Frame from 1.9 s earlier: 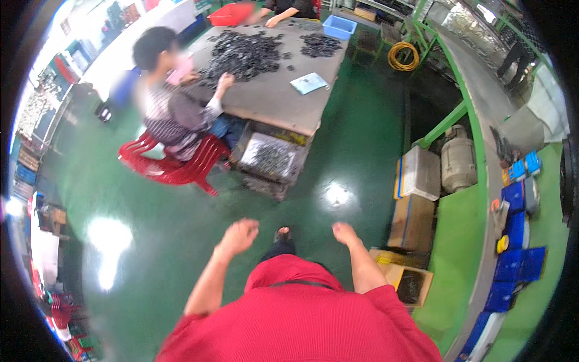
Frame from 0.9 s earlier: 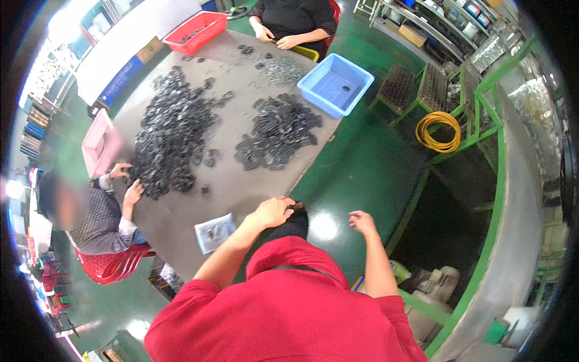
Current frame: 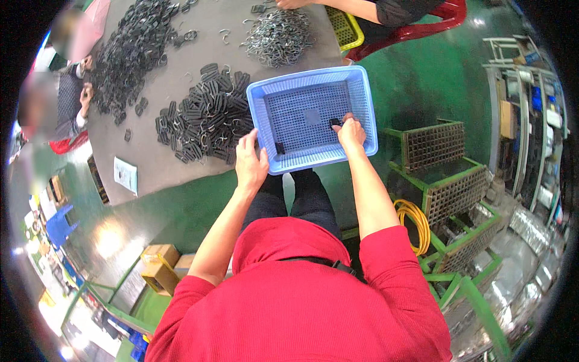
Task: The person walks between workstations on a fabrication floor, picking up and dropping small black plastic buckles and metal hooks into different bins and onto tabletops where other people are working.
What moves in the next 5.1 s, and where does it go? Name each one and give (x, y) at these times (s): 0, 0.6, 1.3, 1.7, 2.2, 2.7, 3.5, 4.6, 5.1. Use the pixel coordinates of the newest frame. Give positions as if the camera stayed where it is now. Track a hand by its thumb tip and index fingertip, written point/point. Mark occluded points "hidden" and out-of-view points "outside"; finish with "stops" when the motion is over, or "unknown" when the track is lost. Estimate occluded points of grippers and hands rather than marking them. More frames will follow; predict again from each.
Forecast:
blue plastic basket: (311, 119) (319, 115) (322, 113) (315, 116) (315, 116) (315, 116) (315, 116) hidden hidden
wide black plastic buckle: (335, 122) (335, 122) (335, 122) (335, 122) (339, 159) (342, 203) (268, 257) hidden hidden
small black plastic buckle: (280, 148) (280, 148) (280, 148) (280, 148) (280, 148) (283, 145) (273, 138) (75, 252) hidden
left hand: (262, 149)/(254, 128) (271, 144)/(257, 122) (287, 109)/(256, 95) (336, 132)/(318, 125) (344, 126)/(337, 124) (345, 202)/(342, 196) (263, 260)/(262, 252) (104, 266)/(104, 266) (83, 224)/(86, 225)
right hand: (335, 128)/(346, 121) (354, 120)/(356, 118) (437, 132)/(438, 128) (436, 112)/(434, 110) (304, 129)/(300, 131) (288, 140)/(278, 137) (275, 132)/(271, 129) (76, 247)/(78, 249) (49, 214)/(49, 214)

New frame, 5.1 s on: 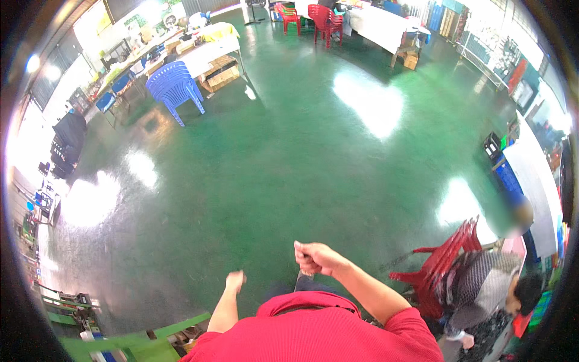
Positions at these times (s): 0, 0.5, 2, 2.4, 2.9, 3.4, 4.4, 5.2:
left hand: (244, 273)/(244, 281) (234, 169)/(232, 174) (276, 29)/(274, 31) (273, 20)/(271, 21) (302, 4)/(300, 6) (315, 4)/(315, 5) (318, 3)/(318, 3) (319, 4)/(321, 3)
right hand: (298, 243)/(306, 256) (316, 74)/(318, 78) (303, 5)/(302, 5) (305, 1)/(304, 1) (310, 2)/(310, 2) (318, 4)/(318, 5) stops

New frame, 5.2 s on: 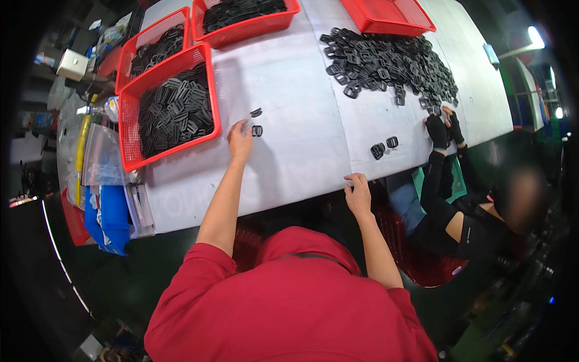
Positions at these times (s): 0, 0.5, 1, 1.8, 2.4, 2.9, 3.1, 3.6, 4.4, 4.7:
left hand: (247, 130)/(244, 120) (393, 210)/(399, 209) (457, 250)/(461, 250) (488, 274)/(488, 275) (499, 244)/(498, 243) (500, 253)/(499, 252) (499, 254)/(498, 253) (512, 263)/(512, 263) (499, 242)/(500, 241) (500, 248)/(500, 247)
right hand: (346, 185)/(347, 177) (382, 263)/(382, 258) (440, 294)/(439, 291) (427, 318)/(426, 318) (479, 288)/(478, 288) (496, 284)/(495, 284) (507, 279)/(507, 278) (502, 270)/(502, 270) (496, 252)/(496, 252) (498, 251)/(497, 251)

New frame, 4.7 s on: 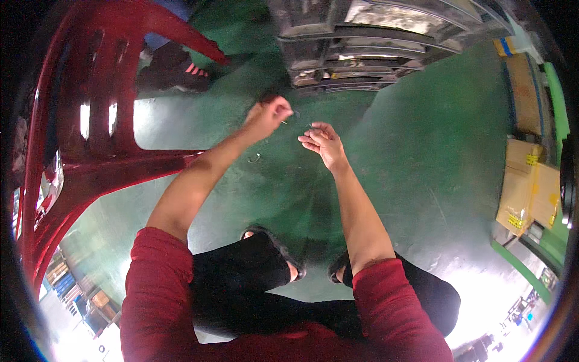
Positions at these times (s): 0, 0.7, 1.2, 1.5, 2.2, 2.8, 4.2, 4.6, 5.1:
left hand: (290, 111)/(286, 107) (256, 161)/(252, 154) (457, 248)/(449, 239) unknown
right hand: (313, 130)/(311, 129) (293, 140)/(284, 143) (489, 217)/(470, 209) unknown

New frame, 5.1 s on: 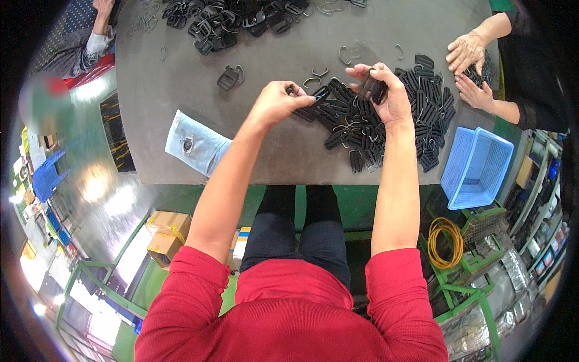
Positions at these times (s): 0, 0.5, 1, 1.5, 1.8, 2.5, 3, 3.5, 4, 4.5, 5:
handful of black plastic buckles: (293, 91) (275, 94) (263, 112) (298, 109) (295, 106) (482, 164) hidden hidden hidden hidden hidden
handful of black plastic buckles: (372, 88) (351, 83) (328, 102) (358, 93) (379, 99) (482, 170) hidden hidden hidden hidden hidden
handful of black plastic buckles: hidden hidden hidden hidden hidden hidden hidden (327, 99) (324, 120) (288, 125) (365, 100)
handful of black plastic buckles: hidden hidden hidden hidden hidden hidden hidden (383, 94) (344, 93) (372, 98) (401, 79)
left hand: (308, 101)/(297, 99) (293, 102)/(285, 105) (266, 110)/(274, 107) (297, 116)/(291, 101) (301, 110)/(289, 110) (478, 174)/(474, 157) (339, 117)/(332, 105) (331, 92)/(327, 88) (324, 127)/(322, 111) (292, 100)/(295, 107) (379, 103)/(374, 96)
right hand: (369, 69)/(370, 68) (344, 85)/(352, 84) (326, 108)/(332, 96) (343, 96)/(350, 97) (365, 98)/(370, 98) (479, 163)/(479, 165) (382, 119)/(384, 114) (380, 89)/(378, 86) (338, 91)/(347, 89) (367, 87)/(363, 86) (388, 78)/(394, 78)

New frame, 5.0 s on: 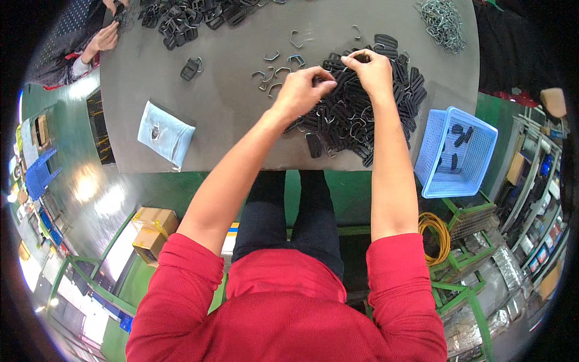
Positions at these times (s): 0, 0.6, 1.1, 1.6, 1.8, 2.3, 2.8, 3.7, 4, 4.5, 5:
handful of black plastic buckles: (318, 82) (295, 66) (316, 80) (294, 73) (318, 49) (302, 46) (307, 40) (346, 51) (369, 68) (370, 47) (473, 138)
handful of black plastic buckles: (359, 60) (367, 98) (397, 99) (381, 58) (374, 45) (393, 67) (417, 112) (445, 154) (453, 167) stops
left hand: (332, 84)/(329, 78) (319, 69)/(315, 69) (326, 86)/(311, 74) (306, 58)/(309, 54) (327, 53)/(323, 50) (324, 55)/(312, 53) (320, 48)/(305, 42) (369, 64)/(354, 64) (384, 89)/(370, 84) (393, 77)/(378, 67) (473, 143)/(464, 122)
right hand: (344, 60)/(353, 60) (356, 102)/(362, 93) (391, 84)/(390, 84) (339, 50)/(354, 40) (353, 50)/(361, 46) (376, 60)/(372, 54) (402, 100)/(401, 95) (435, 149)/(446, 140) (406, 102)/(406, 79) (386, 80)/(379, 70) (389, 110)/(385, 104)

